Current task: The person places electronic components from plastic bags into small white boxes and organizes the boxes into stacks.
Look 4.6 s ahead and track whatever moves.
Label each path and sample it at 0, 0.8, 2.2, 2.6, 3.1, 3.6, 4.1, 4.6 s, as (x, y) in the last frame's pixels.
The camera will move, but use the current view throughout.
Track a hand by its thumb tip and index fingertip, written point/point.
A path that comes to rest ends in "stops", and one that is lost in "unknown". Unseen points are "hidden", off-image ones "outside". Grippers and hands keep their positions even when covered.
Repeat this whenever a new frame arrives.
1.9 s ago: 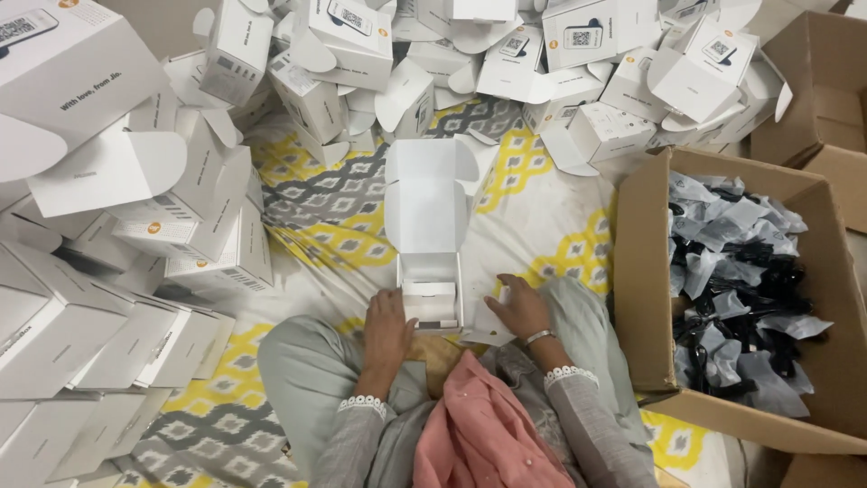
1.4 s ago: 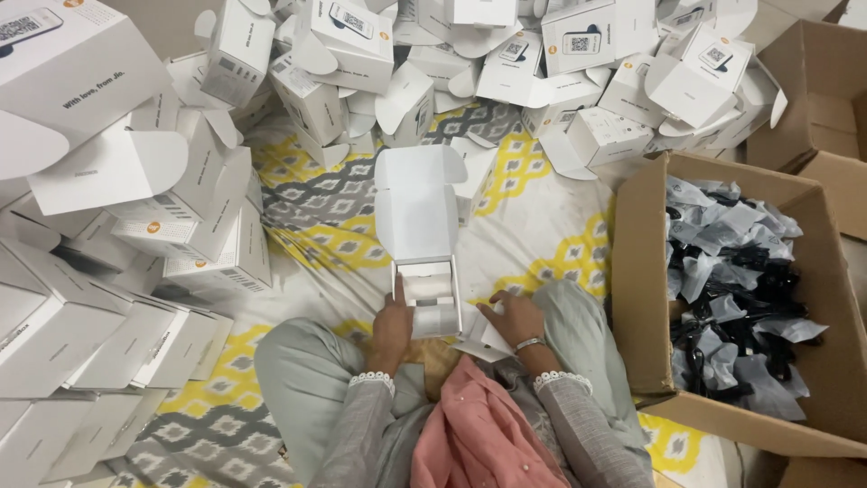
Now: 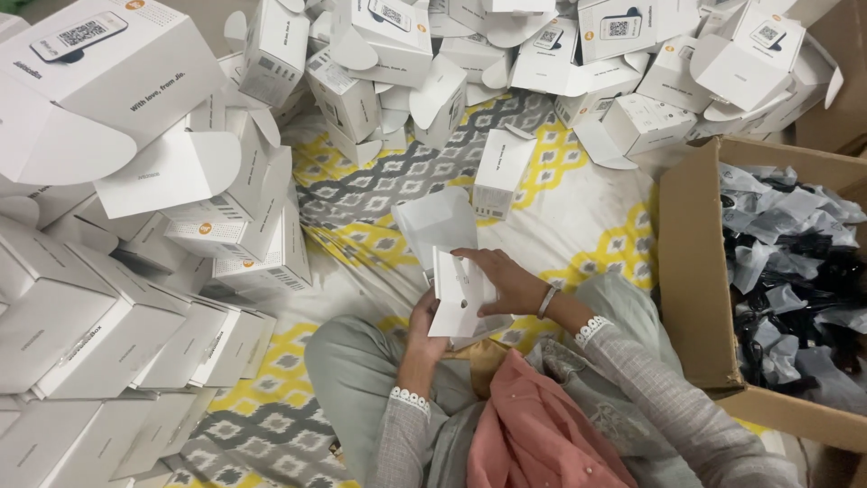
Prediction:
white cardboard insert: (461, 296) (481, 323) (470, 292) (472, 294) stops
left hand: (435, 290)/(449, 283) (484, 332)/(475, 322) (436, 266)/(436, 262) (437, 264)/(439, 259) (442, 266)/(444, 262) (445, 265)/(452, 264) (449, 273)/(456, 269) (445, 273)/(452, 264)
right hand: (483, 315)/(457, 253) (502, 313)/(478, 303) (466, 258)/(463, 257) (468, 256)/(465, 256) (470, 258)/(468, 259) (471, 257)/(470, 259) (474, 266)/(467, 263) (474, 264)/(469, 263)

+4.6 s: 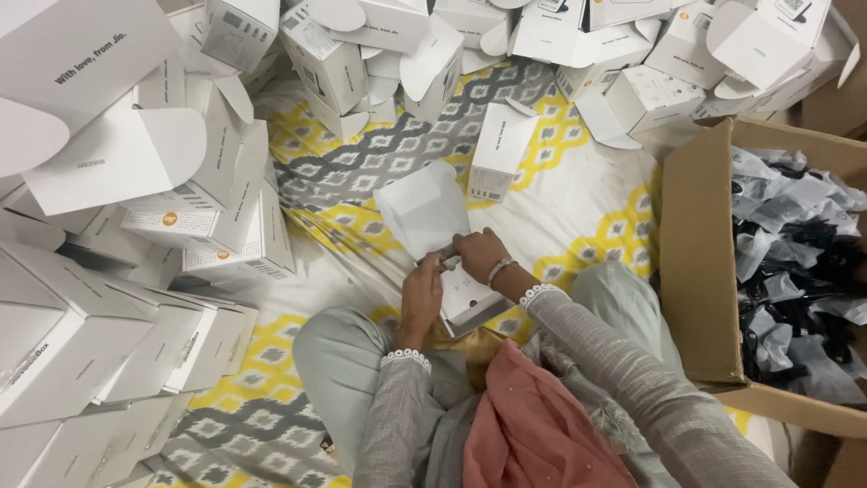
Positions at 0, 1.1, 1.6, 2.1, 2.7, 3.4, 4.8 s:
left hand: (436, 266)/(443, 256) (444, 267)/(445, 265) (447, 269)/(448, 264) (491, 303)/(466, 260) (470, 311)/(470, 266) (489, 303)/(470, 266) (468, 315)/(465, 277)
right hand: (466, 254)/(460, 252) (452, 256)/(453, 257) (456, 249)/(456, 255) (456, 244)/(455, 253) (455, 250)/(462, 251) (456, 249)/(462, 249) (499, 296)/(474, 241)

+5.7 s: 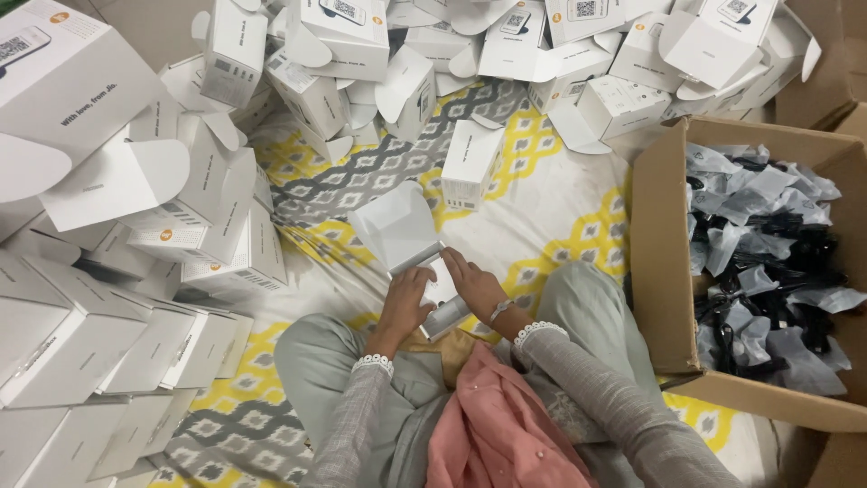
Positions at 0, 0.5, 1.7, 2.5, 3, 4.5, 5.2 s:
white cardboard insert: (440, 286) (441, 291) (439, 295) (444, 306) stops
coiled black cable: hidden hidden hidden hidden hidden (480, 273) (435, 276)
adapter in translucent bag: hidden hidden hidden hidden (738, 285) (570, 271) (479, 274)
left hand: (435, 307)/(434, 280) (439, 319)/(433, 278) (431, 313)/(427, 291) (579, 264)/(559, 229) (704, 304)/(699, 295) (479, 261)/(490, 271) (439, 275)/(428, 264)
right hand: (467, 286)/(446, 249) (469, 290)/(445, 243) (456, 304)/(447, 274) (591, 234)/(588, 219) (717, 278)/(751, 276) (568, 229)/(548, 247) (496, 276)/(483, 256)

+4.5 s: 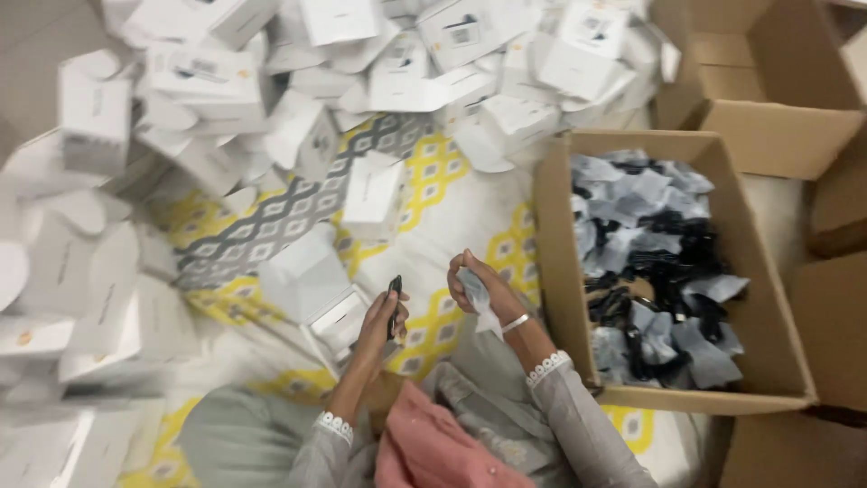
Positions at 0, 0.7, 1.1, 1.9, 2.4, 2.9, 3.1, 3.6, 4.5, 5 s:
white product box with QR print: (332, 312) (332, 312) (332, 312) (332, 312) (332, 312) (352, 305) (352, 305) (350, 303) (351, 302) (373, 301)
coiled black cable: (394, 306) (348, 316) (343, 325) (330, 347) stops
adapter in translucent bag: (475, 294) (402, 302) (390, 303) (398, 311) (371, 317) (367, 325) (366, 326) (364, 324) (363, 320) (374, 317)
left hand: (393, 293)/(407, 300) (361, 311)/(350, 300) (370, 294)/(364, 283) (394, 316)/(382, 304) (365, 323)/(352, 304) (363, 342)/(345, 305) (357, 341)/(344, 308) (359, 340)/(345, 308) (350, 321)/(338, 307) (350, 312)/(338, 295)
right hand: (468, 254)/(452, 274) (417, 303)/(405, 284) (402, 312)/(394, 286) (394, 328)/(398, 290) (370, 336)/(359, 305) (378, 336)/(362, 313) (378, 334)/(361, 310) (377, 333)/(359, 309) (375, 322)/(364, 306) (385, 336)/(381, 331)

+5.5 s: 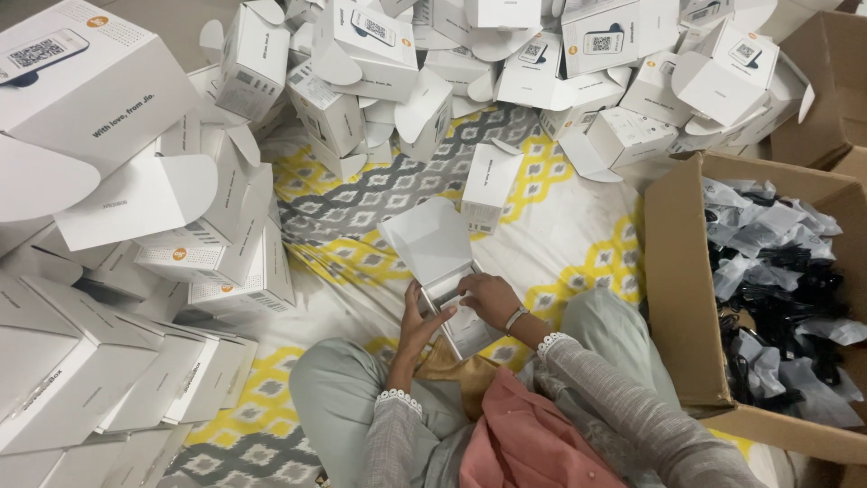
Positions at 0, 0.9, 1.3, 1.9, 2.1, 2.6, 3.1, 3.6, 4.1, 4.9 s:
white product box with QR print: (452, 287) (450, 288) (455, 293) (480, 318) (480, 317) (468, 305) (462, 309) (457, 319) (452, 325) (463, 295)
left hand: (453, 310)/(416, 278) (437, 300)/(418, 278) (438, 305)/(427, 283) (428, 311)/(428, 290) (419, 307)/(424, 292) (413, 295)/(419, 284) (417, 299)/(422, 292) (437, 294)/(425, 289) (430, 304)/(427, 297) (436, 286)/(426, 267)
right hand: (463, 302)/(464, 294) (461, 324)/(461, 273) (476, 330)/(472, 291) (482, 314)/(479, 298) (496, 310)/(504, 286) (513, 296)/(506, 297) (495, 295)/(495, 285) (508, 276)/(486, 291) (464, 311)/(477, 309) (504, 277)/(481, 266)

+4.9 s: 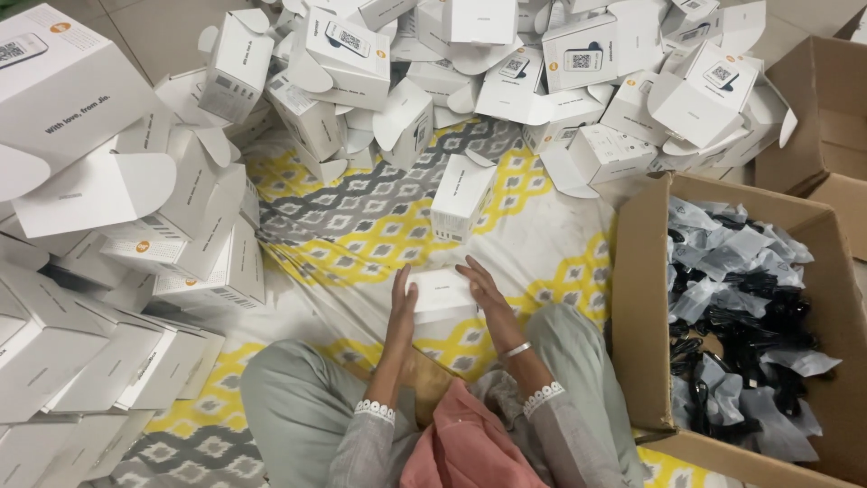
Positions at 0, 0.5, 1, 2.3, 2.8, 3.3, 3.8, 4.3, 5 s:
white product box with QR print: (440, 296) (448, 290) (246, 210) outside hidden hidden hidden hidden hidden
white product box with QR print: (462, 195) (462, 195) (462, 195) (462, 195) (469, 187) (482, 257) (441, 312) (446, 301) (443, 274)
left hand: (414, 285)/(408, 266) (441, 315)/(408, 270) (267, 302)/(163, 258) (318, 229)/(308, 202) (485, 222)/(437, 184) (458, 270)/(457, 221) (437, 258)/(431, 229) (429, 355)/(426, 299) (415, 294)/(418, 292)
right hand: (478, 280)/(459, 268) (466, 306)/(477, 264) (293, 282)/(289, 211) (331, 233)/(310, 186) (489, 280)/(497, 259) (531, 256)/(521, 260) (463, 289)/(479, 307) (482, 285)/(478, 303) (446, 307)/(454, 278)

